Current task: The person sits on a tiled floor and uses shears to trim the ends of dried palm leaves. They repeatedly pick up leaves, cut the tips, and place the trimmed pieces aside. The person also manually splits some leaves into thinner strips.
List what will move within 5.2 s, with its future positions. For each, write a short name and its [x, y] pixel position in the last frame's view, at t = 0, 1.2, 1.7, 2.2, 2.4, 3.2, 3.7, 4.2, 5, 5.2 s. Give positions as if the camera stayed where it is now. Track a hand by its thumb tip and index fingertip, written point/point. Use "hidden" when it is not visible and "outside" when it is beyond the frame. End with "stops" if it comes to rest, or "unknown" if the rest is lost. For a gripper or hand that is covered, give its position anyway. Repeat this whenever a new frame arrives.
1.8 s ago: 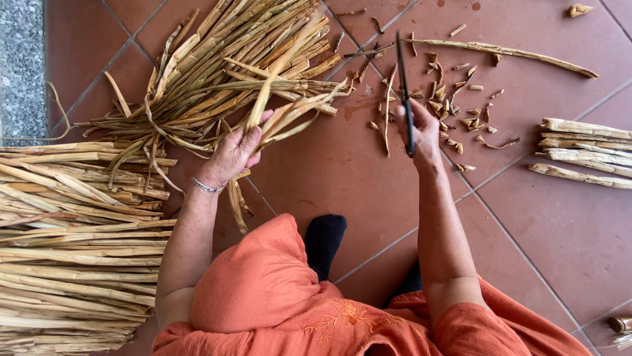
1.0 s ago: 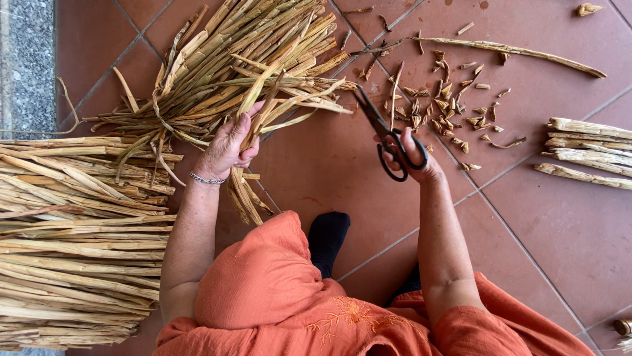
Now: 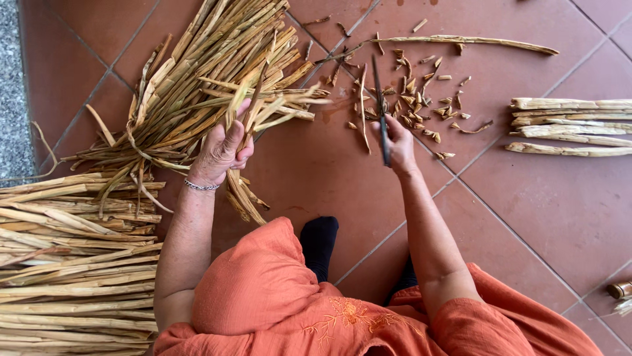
black metal shears: [381, 111] [355, 121] stops
bunch of short dried leaves: [245, 127] [600, 84] [612, 142] [631, 187] [594, 119] stops
bunch of long dried leaves: hidden hidden hidden hidden [283, 80] [331, 96] [365, 108] [401, 98] [405, 100] [379, 115]
left hand: [239, 124]/[252, 103] [365, 123]/[365, 72] [335, 135]/[339, 108] [298, 80]/[298, 80] [310, 91]/[309, 79] [328, 97]/[331, 97] [388, 59]/[387, 84] [391, 113]/[386, 133] [294, 171]/[292, 169] [242, 97]/[243, 91]
right hand: [374, 123]/[377, 121] outside outside outside [559, 88]/[560, 85] [354, 48]/[337, 54] outside/[400, 18] outside/[496, 4] [533, 15]/[501, 26] [461, 27]/[435, 42]

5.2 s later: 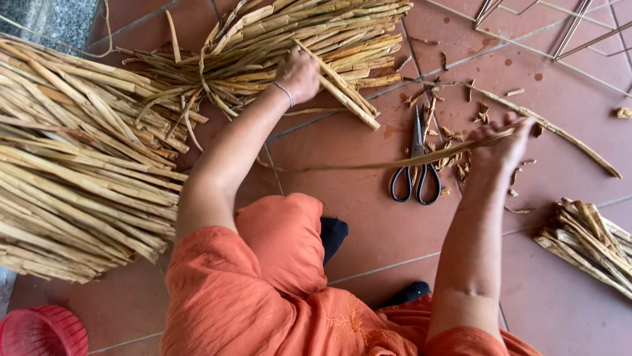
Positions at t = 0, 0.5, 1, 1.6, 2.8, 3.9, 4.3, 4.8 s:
bunch of long dried leaves: [425, 159] [405, 160] [413, 146] [436, 146] [424, 184] [425, 152] [430, 154] [442, 156]
left hand: [311, 82]/[312, 75] [347, 55]/[346, 60] [398, 141]/[396, 144] [416, 152]/[408, 165] [347, 102]/[349, 97] [461, 128]/[453, 140] [461, 135]/[447, 154] [443, 162]/[430, 177]
right hand: [538, 121]/[509, 123] [463, 107]/[449, 104] [464, 98]/[455, 96] [507, 112]/[497, 114] [486, 123]/[478, 132] [489, 108]/[470, 108] [496, 108]/[483, 110] [529, 115]/[517, 116]

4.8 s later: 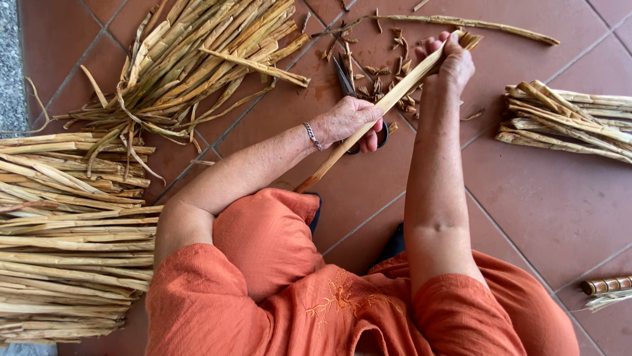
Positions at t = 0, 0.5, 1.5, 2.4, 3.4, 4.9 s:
bunch of long dried leaves: [385, 104] [392, 119] [399, 118] [366, 114] [394, 112] [347, 138]
left hand: [380, 110]/[375, 129] [376, 132]/[371, 151] [288, 123]/[278, 134] [362, 85]/[364, 74] [360, 136]/[354, 153] [278, 105]/[281, 105]
right hand: [458, 31]/[447, 36] [483, 44]/[478, 44] [489, 51]/[476, 56] [390, 42]/[379, 45] [498, 44]/[484, 51] [358, 76]/[355, 75]

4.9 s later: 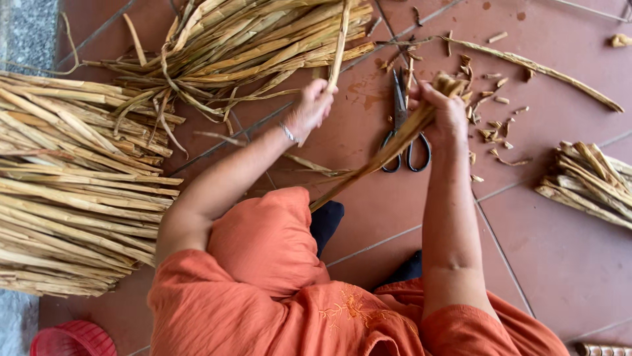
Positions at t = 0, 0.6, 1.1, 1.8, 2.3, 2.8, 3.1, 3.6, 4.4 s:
black metal shears: [402, 124] [402, 124] [402, 124] [402, 124] [402, 124] [402, 124] [402, 124] [406, 132] [465, 120]
bunch of long dried leaves: [395, 146] [393, 133] [379, 136] [390, 130] [387, 138] [366, 126] [346, 120] [338, 120] [349, 141]
left hand: [329, 95]/[332, 95] [332, 164]/[340, 161] [395, 97]/[396, 92] [388, 128]/[377, 137] [359, 152]/[351, 158] [383, 134]/[380, 125] [364, 121]/[360, 125] [359, 117]/[357, 108] [368, 137]/[368, 139]
right hand: [426, 85]/[421, 82] [457, 86]/[450, 79] [408, 93]/[403, 80] [452, 79]/[445, 78] [467, 81]/[467, 78] [411, 87]/[398, 71] [413, 98]/[403, 91] [399, 156]/[414, 140] [409, 111]/[431, 98]

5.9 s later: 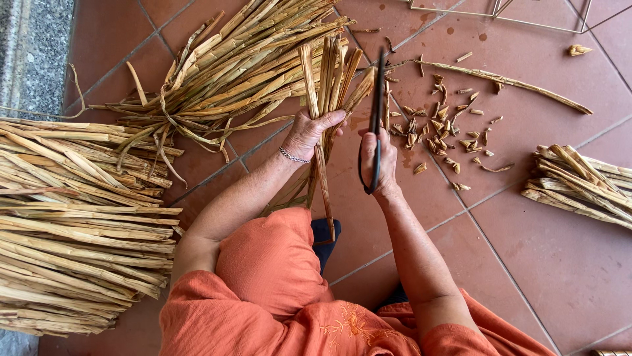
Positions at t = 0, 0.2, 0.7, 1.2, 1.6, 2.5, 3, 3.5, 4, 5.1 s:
black metal shears: [376, 124] [394, 119] [363, 126] [368, 125] [368, 124] [363, 125] [367, 127] [361, 127] [361, 126] [434, 110]
bunch of long dried leaves: [324, 124] [323, 122] [320, 120] [323, 122] [323, 122] [324, 120] [324, 122] [324, 122] [326, 121] [309, 119]
left hand: [341, 114]/[343, 111] [338, 110]/[341, 108] [337, 108]/[333, 104] [345, 116]/[341, 110] [333, 102]/[335, 100] [340, 111]/[336, 101] [332, 104]/[337, 105] [338, 110]/[342, 107] [340, 109]/[345, 107] [325, 106]/[328, 104]
right hand: [370, 132]/[364, 131] [385, 128]/[379, 122] [359, 136]/[357, 123] [364, 133]/[360, 128] [358, 137]/[365, 119] [351, 137]/[367, 122] [359, 138]/[358, 126] [354, 136]/[357, 124] [355, 137]/[355, 130] [431, 118]/[411, 122]

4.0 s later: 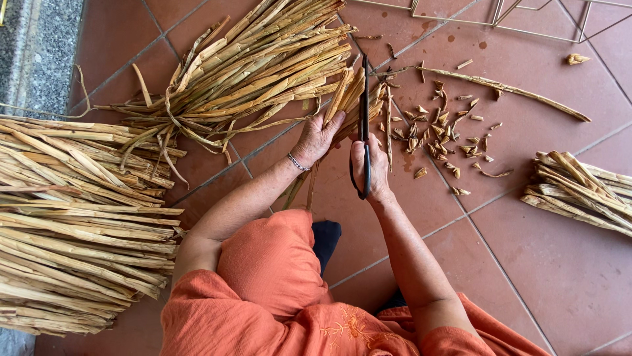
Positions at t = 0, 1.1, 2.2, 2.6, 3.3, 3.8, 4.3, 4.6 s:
black metal shears: [363, 131] [436, 116] [434, 116] [387, 117] [360, 127] [400, 119] [383, 131] [384, 133]
bunch of long dried leaves: [328, 126] [311, 123] [347, 148] [324, 127] [320, 125] [276, 112] [291, 109] [299, 106]
left hand: [342, 114]/[347, 112] [328, 110]/[330, 109] [364, 145]/[363, 140] [342, 115]/[340, 115] [338, 111]/[337, 112] [300, 101]/[291, 98] [323, 95]/[318, 89] [329, 94]/[325, 89]
right hand: [357, 141]/[356, 135] [432, 124]/[412, 128] [389, 117]/[414, 106] [376, 125]/[374, 117] [357, 137]/[356, 130] [395, 121]/[381, 130] [376, 132]/[368, 144] [378, 134]/[370, 145]

